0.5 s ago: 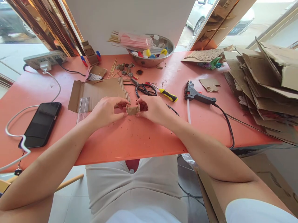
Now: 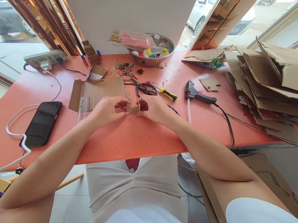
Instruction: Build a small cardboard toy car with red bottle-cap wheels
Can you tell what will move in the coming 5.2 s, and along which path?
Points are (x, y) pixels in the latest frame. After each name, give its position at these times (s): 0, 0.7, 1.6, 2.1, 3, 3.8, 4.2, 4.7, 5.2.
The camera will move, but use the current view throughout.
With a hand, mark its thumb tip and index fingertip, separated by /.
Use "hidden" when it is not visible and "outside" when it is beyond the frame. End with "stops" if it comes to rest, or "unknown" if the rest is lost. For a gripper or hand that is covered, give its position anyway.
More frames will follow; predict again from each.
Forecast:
red and brown folded cardboard strip: (133, 110) (142, 106) (134, 110) (133, 110) (131, 110) (131, 113) (129, 115) (132, 116) (128, 115)
left hand: (127, 113)/(130, 106) (132, 106)/(126, 107) (137, 103)/(129, 105) (135, 103)/(130, 106) (130, 103)/(125, 105) (130, 105)/(128, 108) (134, 109)/(128, 110) (129, 108)/(130, 111) (127, 108)/(129, 110)
right hand: (137, 115)/(135, 109) (138, 101)/(132, 102) (125, 103)/(133, 103) (129, 104)/(133, 104) (131, 104)/(136, 105) (128, 110)/(132, 107) (127, 113)/(132, 108) (137, 102)/(143, 102) (127, 110)/(128, 113)

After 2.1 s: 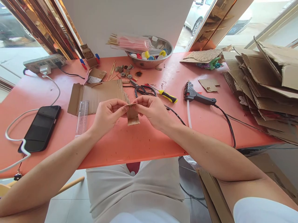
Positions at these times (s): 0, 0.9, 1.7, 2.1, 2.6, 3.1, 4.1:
red and brown folded cardboard strip: (132, 113) (130, 113) (130, 116) (128, 118) (131, 119) (127, 118) (130, 117)
left hand: (134, 106)/(129, 109) (129, 106)/(124, 108) (129, 108)/(127, 111) (133, 112)/(127, 113) (128, 111)/(129, 113) (126, 111)/(128, 113) (138, 112)/(132, 118)
right hand: (128, 107)/(132, 106) (129, 107)/(135, 107) (126, 114)/(130, 110) (125, 117)/(131, 111) (136, 105)/(142, 105) (126, 113)/(127, 116) (128, 111)/(133, 113)

